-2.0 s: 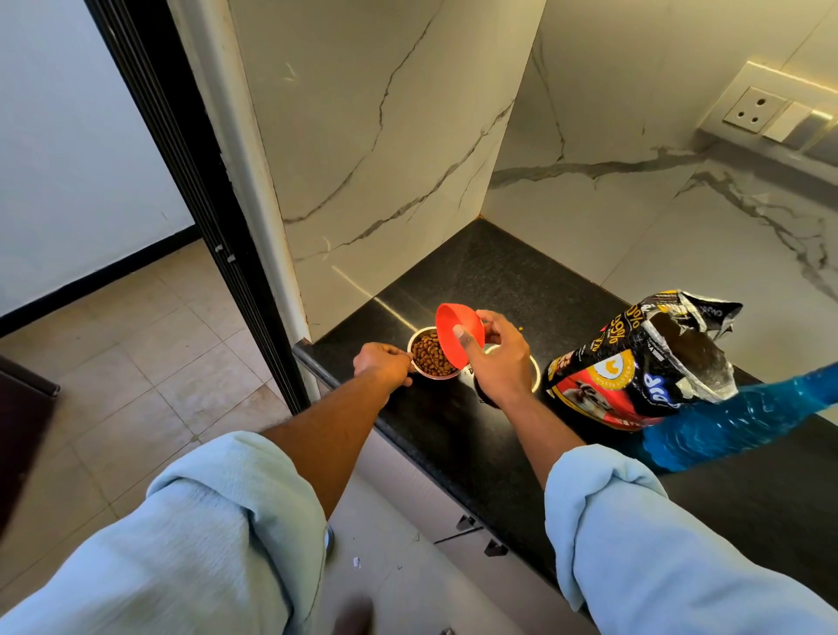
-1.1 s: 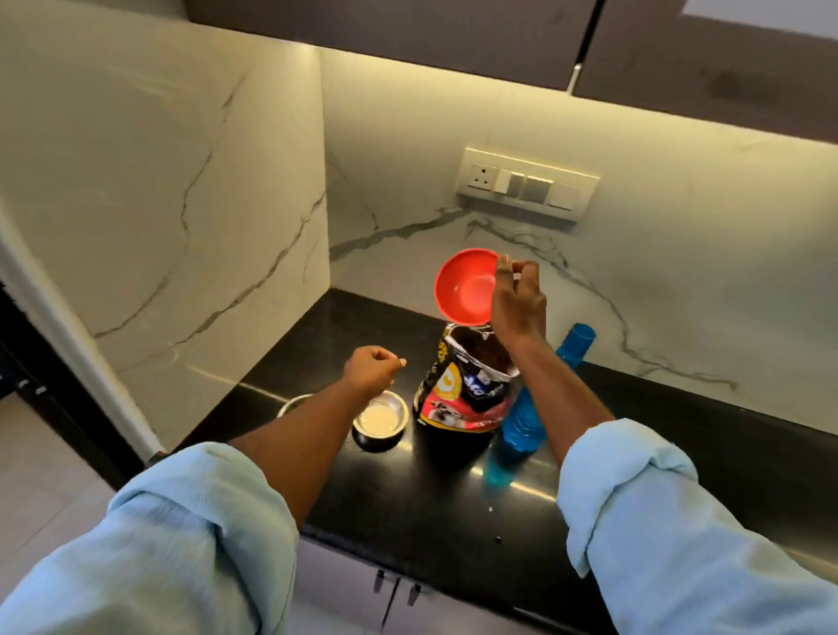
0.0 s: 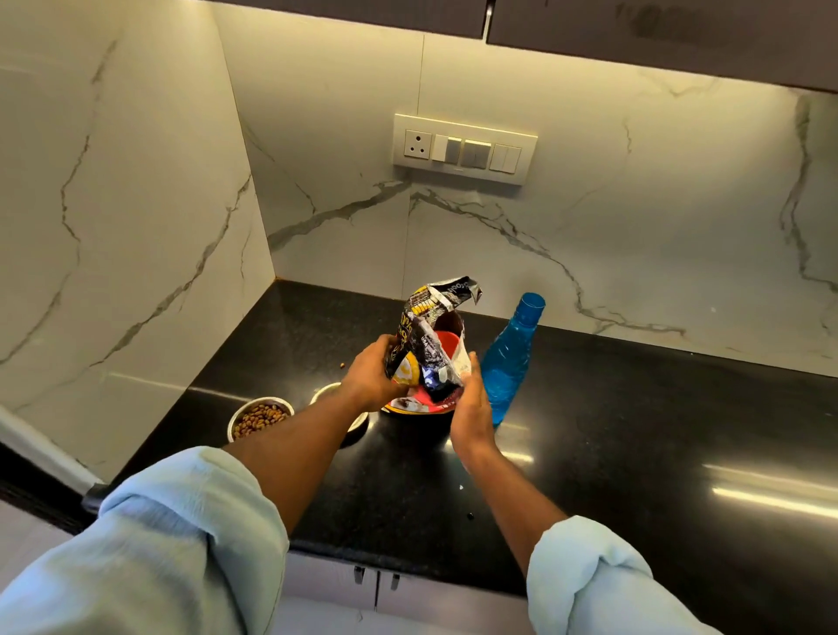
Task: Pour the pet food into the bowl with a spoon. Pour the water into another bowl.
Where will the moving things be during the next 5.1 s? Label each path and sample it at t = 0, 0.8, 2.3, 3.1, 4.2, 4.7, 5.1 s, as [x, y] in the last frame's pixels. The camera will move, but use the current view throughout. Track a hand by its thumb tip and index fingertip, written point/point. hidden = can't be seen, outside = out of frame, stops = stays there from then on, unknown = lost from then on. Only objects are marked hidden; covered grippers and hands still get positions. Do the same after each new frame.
red plastic scoop: [445, 344] [430, 314] [432, 261] stops
black and red pet food bag: [427, 354] [423, 337] [422, 284] stops
blue plastic water bottle: [508, 363] [508, 363] [508, 363] [508, 363] [481, 362] [433, 370] [430, 374]
left hand: [412, 393]/[398, 344] [409, 367]/[401, 339] [406, 330]/[387, 283] [424, 413]/[401, 372] [381, 408]/[369, 396] [328, 435]/[322, 446] [328, 427]/[321, 434]
right hand: [469, 368]/[471, 352] [417, 375]/[455, 335] [416, 325]/[452, 293] [453, 416]/[455, 424] [461, 332]/[480, 315] [393, 366]/[397, 331] [379, 376]/[382, 358]

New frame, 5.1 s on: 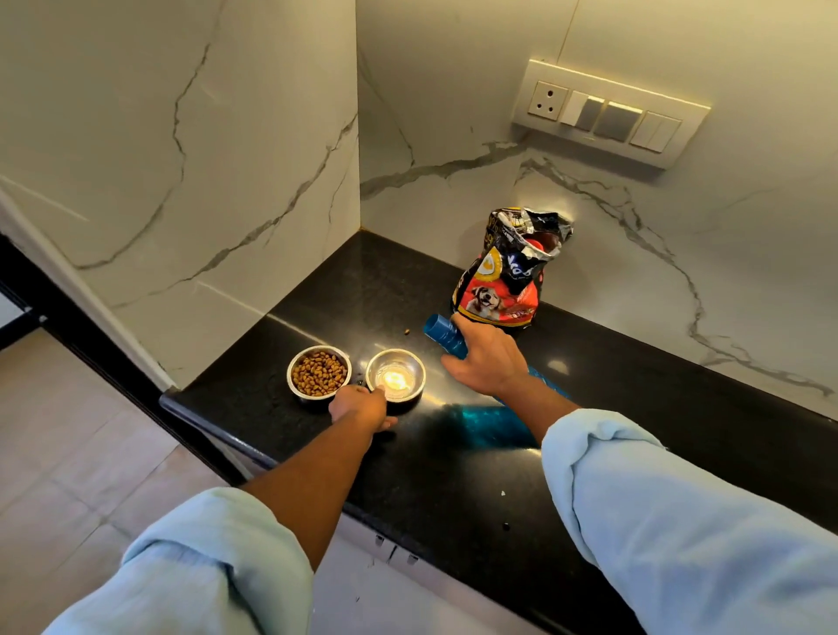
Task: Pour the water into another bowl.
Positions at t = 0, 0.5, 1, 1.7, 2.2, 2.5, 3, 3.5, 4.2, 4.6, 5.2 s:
blue plastic water bottle: [498, 365] [500, 382] [503, 397] [506, 400] [506, 400] [507, 397] [507, 398] [507, 399] [509, 399] [500, 396] [512, 371]
steel water bowl: [395, 376] [393, 379] [392, 384] [388, 387] [388, 387] [386, 386] [387, 385] [391, 385] [392, 389] [394, 391] [407, 393]
left hand: [380, 392]/[372, 396] [374, 394]/[370, 393] [370, 400]/[367, 399] [364, 403]/[361, 399] [365, 402]/[362, 399] [361, 401]/[359, 398] [364, 400]/[363, 398] [366, 399]/[367, 399] [365, 401]/[366, 401] [366, 402]/[364, 400] [382, 404]/[379, 401]
right hand: [444, 356]/[451, 338] [419, 374]/[441, 361] [423, 394]/[444, 380] [420, 402]/[440, 385] [418, 402]/[440, 386] [418, 400]/[439, 382] [420, 400]/[440, 383] [421, 401]/[440, 384] [424, 406]/[444, 387] [422, 384]/[443, 372] [473, 289]/[480, 299]

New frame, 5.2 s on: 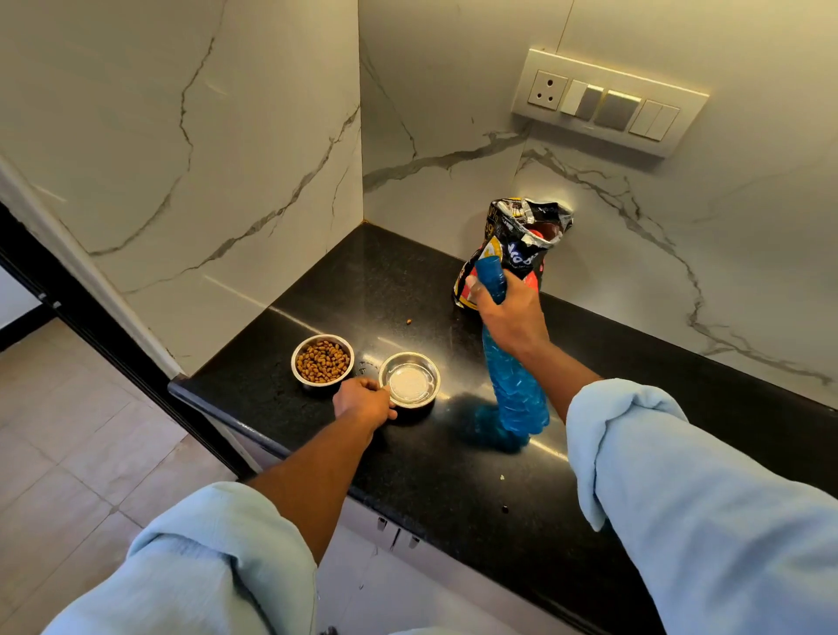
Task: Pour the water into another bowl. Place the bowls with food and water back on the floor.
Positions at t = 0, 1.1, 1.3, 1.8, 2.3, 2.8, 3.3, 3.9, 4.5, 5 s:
blue plastic water bottle: [511, 356] [533, 345] [540, 350] [581, 315] [594, 291] [597, 280] stops
left hand: [385, 391]/[381, 388] [397, 367]/[378, 376] [433, 356]/[426, 368] [517, 361]/[503, 358] [474, 424]/[490, 377] [469, 422]/[488, 377] [490, 404]/[490, 376] [337, 359]/[331, 361] [311, 375]/[299, 374] [296, 381]/[291, 376]
right hand: [473, 276]/[480, 286] [521, 314]/[544, 286] [527, 344]/[549, 299] [571, 296]/[607, 278] [585, 272]/[621, 260] [587, 261]/[627, 249] [569, 325]/[589, 329] [448, 397]/[453, 396] [435, 397]/[439, 393] [437, 407]/[441, 399]

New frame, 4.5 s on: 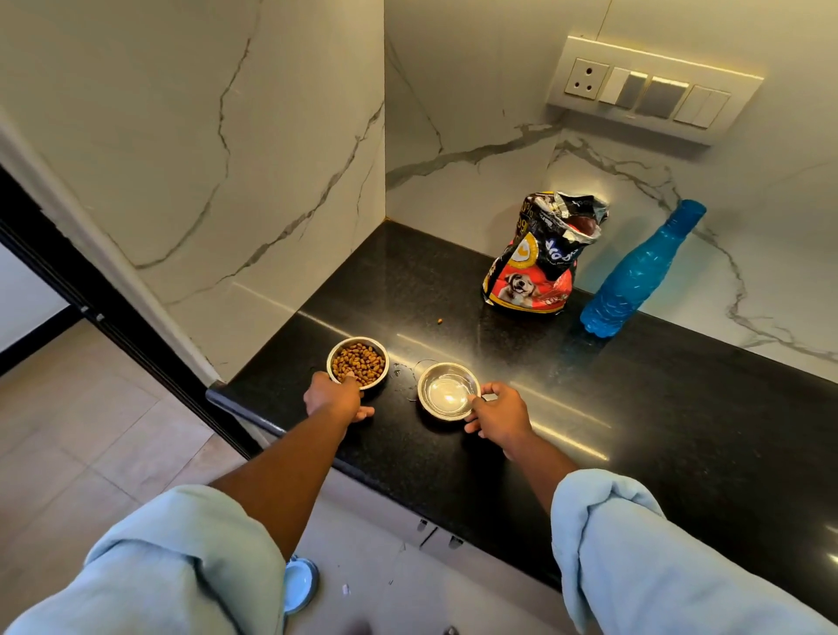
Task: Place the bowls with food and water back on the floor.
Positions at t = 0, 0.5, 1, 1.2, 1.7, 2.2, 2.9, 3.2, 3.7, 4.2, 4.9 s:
steel bowl of kibble: [357, 364] [353, 370] [325, 392] [294, 412] [217, 500] [134, 607] outside outside [232, 633] [251, 632] [259, 627]
steel water bowl: [448, 391] [448, 399] [410, 406] [381, 417] [302, 472] [220, 541] [201, 602] [236, 593] [276, 591] [289, 590] [291, 588]
left hand: [347, 379]/[334, 378] [332, 386]/[326, 380] [297, 409]/[286, 398] [263, 433]/[253, 423] [174, 546]/[170, 529] outside outside outside outside outside outside
right hand: [473, 399]/[477, 395] [475, 409]/[478, 400] [441, 417]/[444, 406] [412, 426]/[414, 415] [339, 467]/[333, 460] [259, 532]/[262, 523] [235, 593]/[238, 584] [264, 587]/[267, 574] [299, 582]/[296, 578] [308, 581]/[307, 579] [307, 579]/[308, 575]

